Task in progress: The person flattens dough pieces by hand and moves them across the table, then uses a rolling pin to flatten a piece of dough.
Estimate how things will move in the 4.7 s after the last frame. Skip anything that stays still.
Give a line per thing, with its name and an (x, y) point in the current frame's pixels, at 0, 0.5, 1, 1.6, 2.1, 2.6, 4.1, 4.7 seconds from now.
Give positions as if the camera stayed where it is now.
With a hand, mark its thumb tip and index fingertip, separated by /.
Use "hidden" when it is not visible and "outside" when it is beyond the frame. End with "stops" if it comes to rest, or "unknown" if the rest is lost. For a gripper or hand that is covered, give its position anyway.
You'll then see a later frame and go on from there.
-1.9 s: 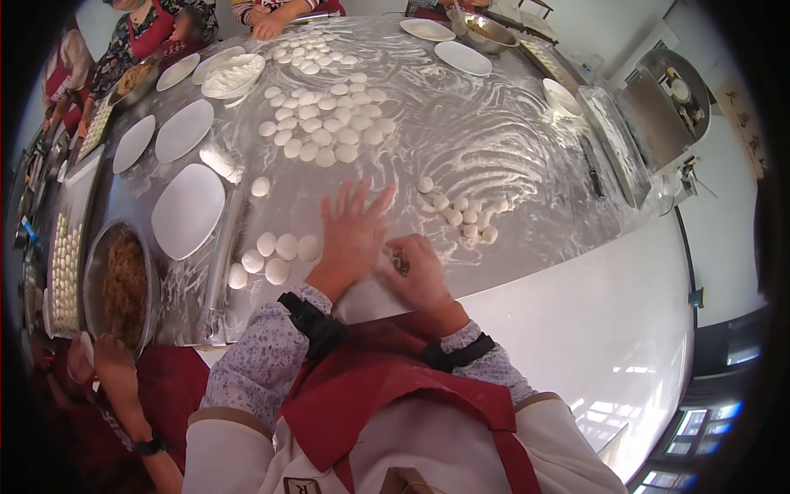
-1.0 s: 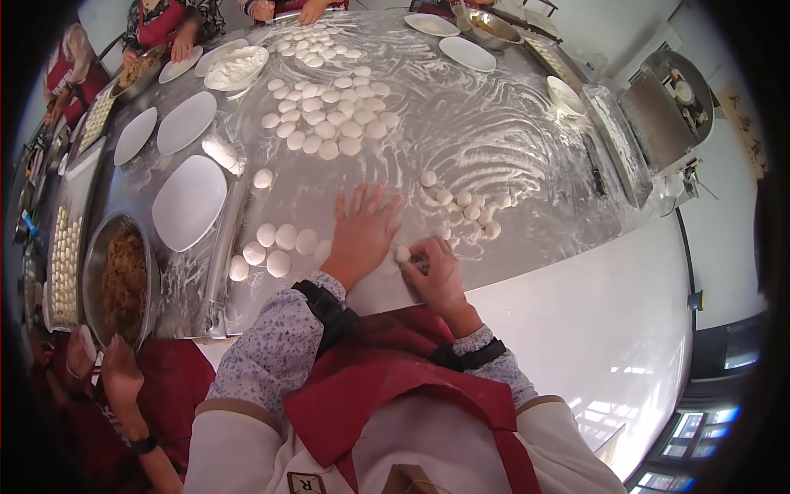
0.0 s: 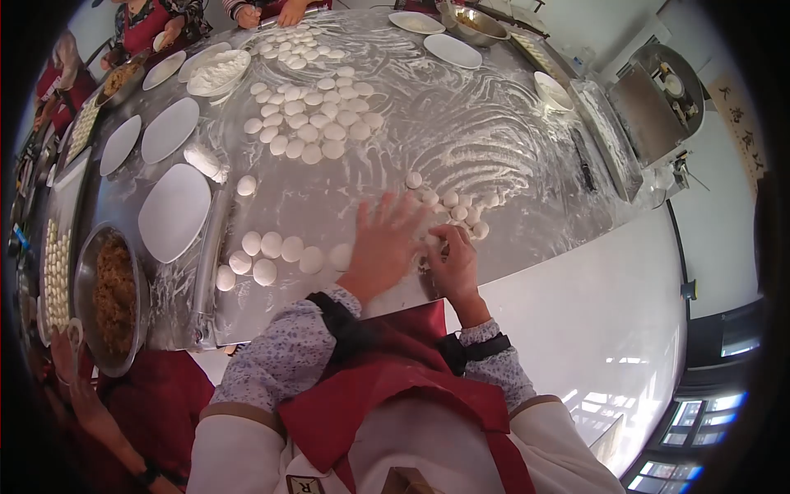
left hand: (420, 244)/(425, 206) (411, 218)/(420, 176) (422, 246)/(431, 214) (435, 245)/(447, 209) (390, 228)/(399, 196) (440, 239)/(450, 207) (416, 220)/(424, 181) (422, 246)/(428, 210)
right hand: (431, 245)/(434, 231) (416, 258)/(421, 245) (463, 245)/(470, 233) (476, 224)/(483, 209) (413, 258)/(416, 243) (461, 222)/(463, 206) (412, 260)/(421, 247) (451, 210)/(450, 195)

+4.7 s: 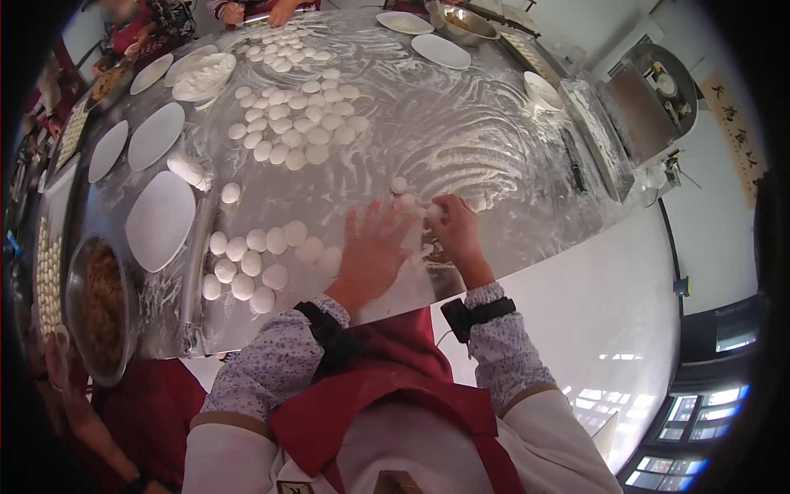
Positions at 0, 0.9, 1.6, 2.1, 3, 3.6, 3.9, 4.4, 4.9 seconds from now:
white dough piece: (399, 184) (399, 184) (352, 217) stops
left hand: (407, 253)/(413, 216) (439, 246)/(452, 212) (352, 223)/(358, 202) (395, 199)/(402, 169) (464, 260)/(469, 224) (425, 282)/(437, 252) (404, 291)/(417, 262) (384, 266)/(394, 238) (382, 263)/(388, 232)
right hand: (436, 216)/(436, 199) (466, 243)/(465, 232) (439, 223)/(434, 201) (441, 240)/(446, 223) (477, 218)/(474, 204) (426, 226)/(427, 219) (419, 220)/(425, 216) (502, 232)/(506, 226) (462, 229)/(464, 211)

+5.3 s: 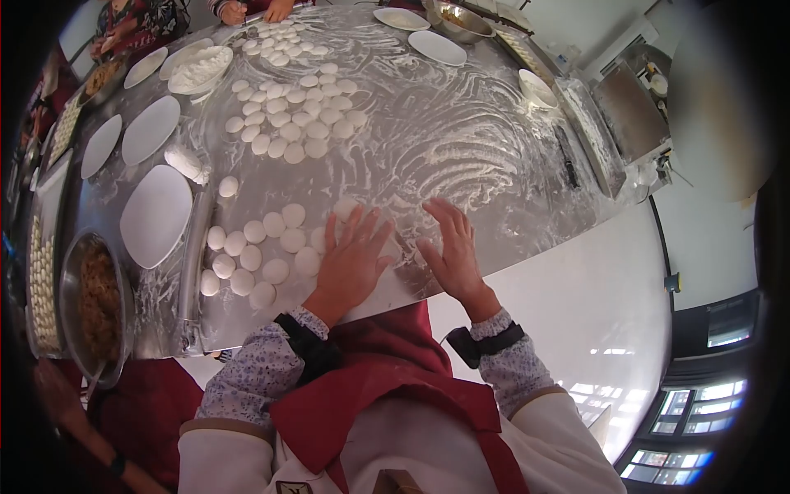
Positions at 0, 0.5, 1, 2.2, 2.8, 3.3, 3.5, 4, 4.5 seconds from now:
left hand: (388, 259)/(388, 223) (389, 260)/(391, 224) (422, 294)/(434, 262) (258, 240)/(244, 201) (203, 264)/(179, 227) (204, 265)/(178, 227) (204, 265)/(179, 225) (205, 264)/(181, 225) (209, 266)/(191, 225)
right hand: (417, 245)/(429, 206) (388, 244)/(393, 206) (515, 253)/(529, 234) (484, 211)/(502, 188) (438, 207)/(454, 185) (318, 194)/(319, 168) (292, 236)/(289, 219) (275, 227)/(279, 218) (286, 232)/(288, 224)

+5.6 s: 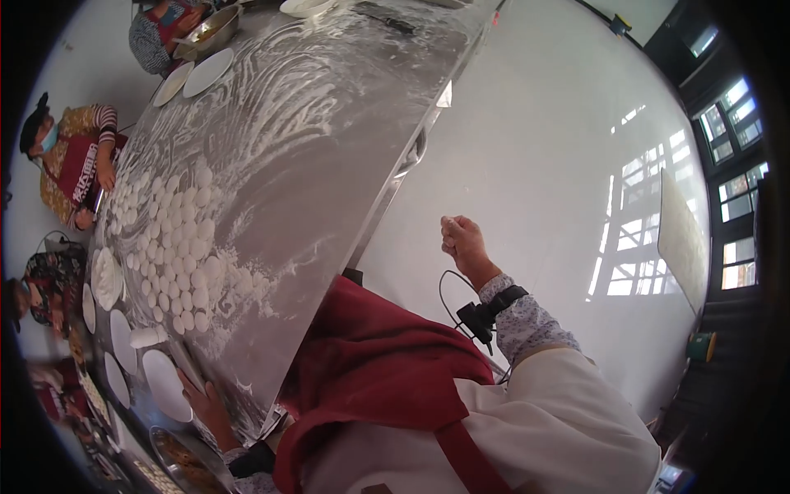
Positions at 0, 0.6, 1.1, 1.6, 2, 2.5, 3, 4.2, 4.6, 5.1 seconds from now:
steel rolling pin with white handle: (197, 385) (192, 380) (196, 380) (234, 387) (237, 395) (240, 390) (227, 405) (230, 375) stops
white dough piece: hidden hidden hidden hidden hidden hidden (224, 350) (240, 358) stops
left hand: (205, 386)/(177, 368) (208, 386)/(178, 367) (208, 387)/(177, 369) (243, 398)/(213, 373) (252, 404)/(230, 382) (255, 401)/(234, 380) (238, 356)/(237, 339) (224, 339)/(222, 340) (221, 342)/(221, 345) (220, 344)/(218, 343)
right hand: (445, 216)/(446, 224) (420, 256)/(418, 260) (419, 184)/(419, 176) (328, 155)/(320, 143) (195, 183)/(202, 162) (201, 294)/(198, 288) (201, 328)/(190, 321) (179, 315)/(188, 311) stops

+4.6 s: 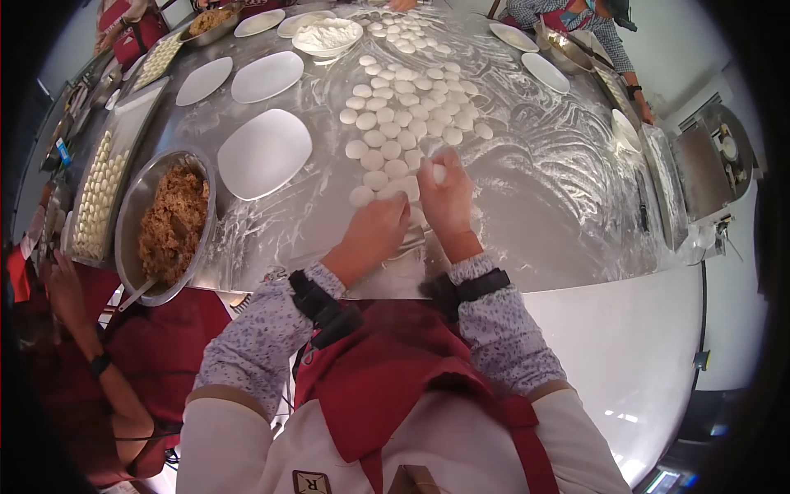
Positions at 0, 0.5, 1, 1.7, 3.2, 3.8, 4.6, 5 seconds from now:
steel rolling pin with white handle: (384, 247) (386, 251) (393, 265) (386, 258) (388, 269) (384, 278) (394, 253) (388, 249)
white dough piece: (402, 253) (406, 250) (405, 249) (404, 262) (404, 250) (267, 135) stops
white dough piece: hidden hidden hidden (416, 216) (416, 216) (416, 216) (417, 241) (406, 251)
left hand: (406, 219)/(398, 218) (404, 219)/(399, 214) (405, 226)/(400, 220) (403, 228)/(398, 223) (406, 230)/(405, 226) (401, 193)/(406, 183) (419, 231)/(415, 228) (411, 229)/(405, 224)
right hand: (428, 168)/(436, 172) (428, 169)/(436, 171) (442, 195)/(448, 197) (436, 184)/(444, 186) (443, 186)/(450, 191) (451, 211)/(456, 220) (437, 168)/(442, 174) (430, 170)/(438, 172)

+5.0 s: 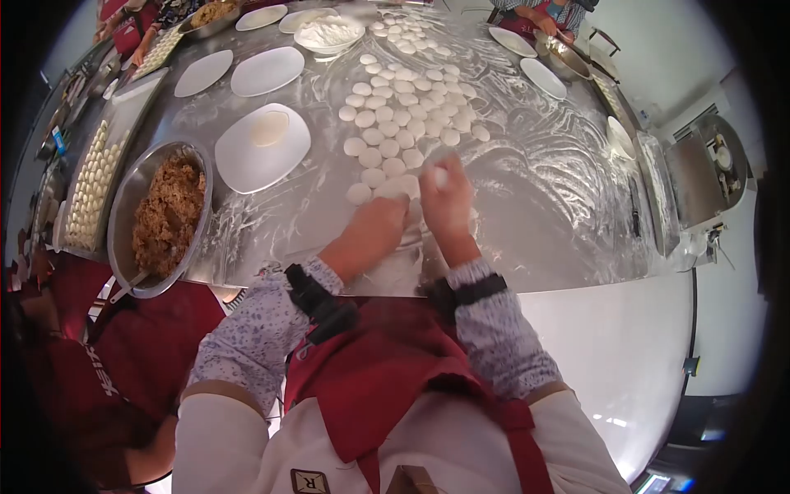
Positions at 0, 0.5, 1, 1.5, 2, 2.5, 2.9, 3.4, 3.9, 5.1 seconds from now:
steel rolling pin with white handle: (385, 246) (383, 246) (387, 251) (393, 258) (383, 274) (380, 284) (387, 267) (385, 265) (373, 279) (383, 246)
white dough piece: (402, 248) (403, 253) (405, 253) (406, 246) (402, 245) (396, 252) (401, 251) (402, 249) (272, 125) (272, 125)
white dough piece: (359, 193) (359, 193) (359, 193) (359, 193) (359, 193) (359, 193) (359, 193) (359, 193) (359, 193) (398, 244)
left hand: (407, 227)/(401, 222) (405, 225)/(399, 221) (411, 218)/(405, 212) (405, 230)/(401, 226) (401, 230)/(398, 224) (396, 226)/(396, 220) (401, 229)/(398, 223) (397, 227)/(398, 219) (322, 172)/(316, 162) (401, 219)/(396, 216)
right hand: (429, 169)/(436, 171) (428, 165)/(436, 169) (426, 165)/(435, 167) (436, 183)/(444, 185) (445, 211)/(453, 214) (449, 218)/(455, 223) (439, 196)/(448, 197) (440, 188)/(447, 192) (448, 210)/(454, 218) (424, 162)/(433, 163)

